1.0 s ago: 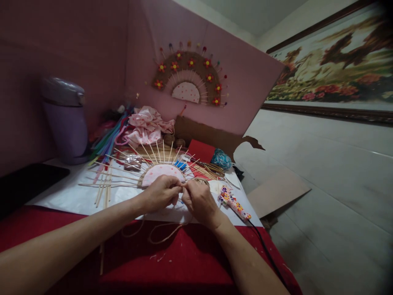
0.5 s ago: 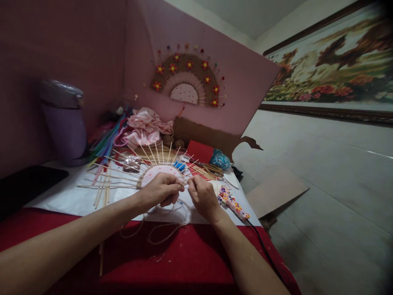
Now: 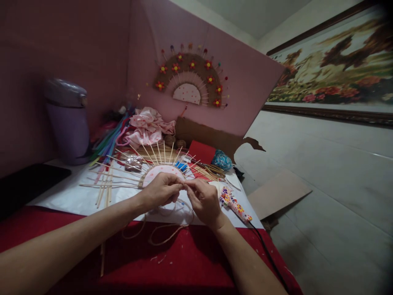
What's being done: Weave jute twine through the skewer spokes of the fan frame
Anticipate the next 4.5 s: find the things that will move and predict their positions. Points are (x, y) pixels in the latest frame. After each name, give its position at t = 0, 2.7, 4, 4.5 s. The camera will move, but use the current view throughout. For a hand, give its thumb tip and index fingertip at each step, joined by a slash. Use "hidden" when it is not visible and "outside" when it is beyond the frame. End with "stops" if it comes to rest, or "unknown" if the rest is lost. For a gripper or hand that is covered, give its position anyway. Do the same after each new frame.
loose jute twine strand: (173, 216) (173, 224) (173, 220) (173, 208)
left hand: (186, 185)/(184, 194) (171, 222)/(180, 211) (176, 187)/(176, 194) (169, 171)/(166, 179)
right hand: (187, 187)/(181, 185) (195, 177)/(194, 184) (185, 190)/(181, 193) (192, 187)/(190, 192)

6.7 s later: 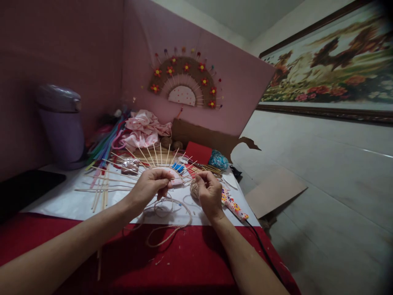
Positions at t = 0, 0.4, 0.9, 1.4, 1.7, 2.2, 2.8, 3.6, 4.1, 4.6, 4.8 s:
loose jute twine strand: (171, 210) (170, 210) (170, 209) (167, 208) (167, 208) (167, 209) (165, 208) (167, 222) (163, 207) stops
ball of jute twine: (195, 190) (195, 190) (195, 190) (195, 190) (189, 187) (184, 191) (183, 198) (183, 198) (183, 198) (191, 192) (191, 191)
left hand: (172, 181)/(174, 181) (178, 178)/(170, 187) (169, 180)/(176, 176) (157, 159)/(155, 169) (162, 170)/(157, 181) (169, 177)/(173, 172) (167, 168)/(162, 177) (179, 187)/(182, 191) (163, 166)/(159, 176) (169, 170)/(169, 173) (170, 173)/(172, 175)
right hand: (197, 176)/(195, 178) (199, 174)/(196, 175) (190, 182)/(185, 184) (199, 177)/(194, 178) (200, 175)/(195, 176) (194, 181)/(188, 181) (200, 178)/(195, 178) (185, 187)/(181, 187) (184, 185)/(183, 185) (194, 179)/(193, 181) (192, 179)/(190, 180)

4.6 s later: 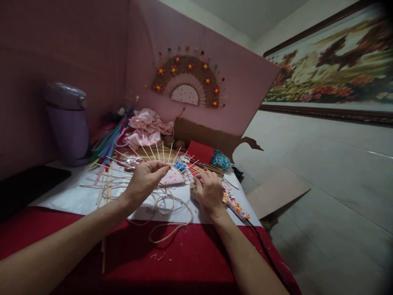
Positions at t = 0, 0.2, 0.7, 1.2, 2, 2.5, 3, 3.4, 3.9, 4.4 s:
loose jute twine strand: (166, 202) (167, 203) (174, 208) (168, 205) (171, 219) (169, 206) (167, 205) (167, 205) (167, 204) (172, 212)
ball of jute twine: (194, 190) (194, 189) hidden hidden hidden (185, 189) (189, 187) (189, 186) (188, 188) (184, 191)
left hand: (172, 168)/(172, 171) (173, 170)/(175, 173) (182, 186)/(186, 192) (174, 171)/(174, 174) (182, 189)/(185, 182) (174, 174)/(174, 181) (165, 166)/(165, 172) (166, 169)/(166, 178) (162, 170)/(166, 165) (179, 184)/(177, 193)
right hand: (196, 178)/(196, 180) (194, 177)/(192, 178) (193, 180)/(190, 182) (189, 181)/(184, 183) (184, 187)/(178, 183) (188, 183)/(182, 183) (194, 179)/(189, 179) (196, 180)/(189, 177) (192, 181)/(186, 179) (185, 185)/(181, 183)

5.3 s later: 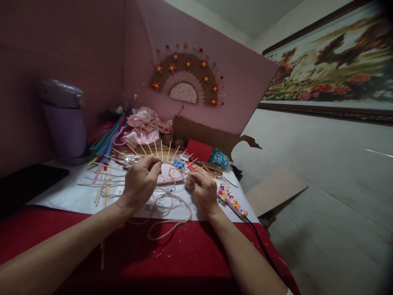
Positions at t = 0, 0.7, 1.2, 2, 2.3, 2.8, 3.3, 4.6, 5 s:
loose jute twine strand: (166, 203) (171, 210) (168, 203) (169, 203) (169, 217) (171, 210) (170, 207) (167, 220) (169, 207)
left hand: (161, 164)/(164, 165) (176, 182)/(172, 193) (172, 172)/(169, 183) (163, 179)/(172, 176) (179, 188)/(181, 192) (182, 185)/(177, 194) (181, 180)/(176, 189) (191, 196)/(185, 203) (180, 173)/(177, 182)
right hand: (192, 177)/(187, 175) (183, 184)/(178, 182) (193, 177)/(187, 176) (190, 180)/(183, 180) (182, 187)/(177, 186) (188, 181)/(183, 181) (194, 178)/(192, 178) (189, 181)/(185, 179) (187, 183)/(189, 175)

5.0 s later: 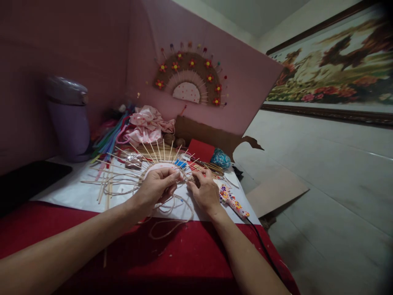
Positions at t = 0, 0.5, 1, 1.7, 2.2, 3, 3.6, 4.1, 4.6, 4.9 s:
loose jute twine strand: (171, 206) (170, 205) (171, 207) (172, 207) (172, 214) (170, 205) (173, 204) (166, 209) (173, 207) (181, 205)
ball of jute twine: (191, 180) (192, 180) (194, 180) (195, 179) (195, 179) (199, 180) stops
left hand: (183, 172)/(180, 181) (181, 169)/(178, 179) (183, 172)/(177, 184) (186, 177)/(183, 188) (193, 194)/(184, 205) (159, 174)/(160, 174) (157, 176)/(162, 178) (184, 180)/(186, 182) (175, 173)/(177, 172) (181, 185)/(182, 182)
right hand: (189, 183)/(191, 174) (188, 183)/(192, 173) (190, 188)/(195, 172) (190, 185)/(197, 171) (191, 184)/(197, 171) (206, 187)/(201, 170) (215, 176)/(212, 163) (185, 186)/(178, 186) (198, 174)/(195, 173) (205, 170)/(201, 170)

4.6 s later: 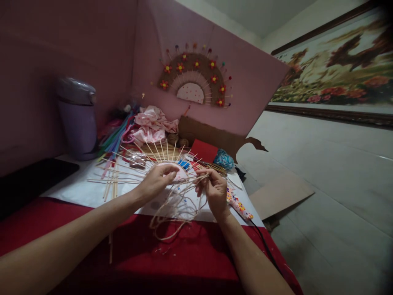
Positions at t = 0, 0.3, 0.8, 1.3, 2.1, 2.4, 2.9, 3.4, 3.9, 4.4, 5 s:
loose jute twine strand: (177, 206) (184, 205) (193, 213) (195, 212) (188, 212) stops
left hand: (179, 172)/(181, 172) (185, 184)/(185, 182) (182, 170)/(179, 181) (189, 182)/(182, 190) (174, 173)/(169, 178) (174, 172)/(170, 177) (175, 173)/(171, 179) stops
right hand: (202, 174)/(198, 173) (209, 170)/(205, 171) (207, 169)/(203, 170) (201, 174)/(197, 168) (212, 169)/(210, 167) (217, 165)/(210, 170) (214, 167)/(210, 170) (219, 164)/(215, 173) (227, 162)/(220, 165) (221, 164)/(214, 166) (209, 169)/(204, 175)

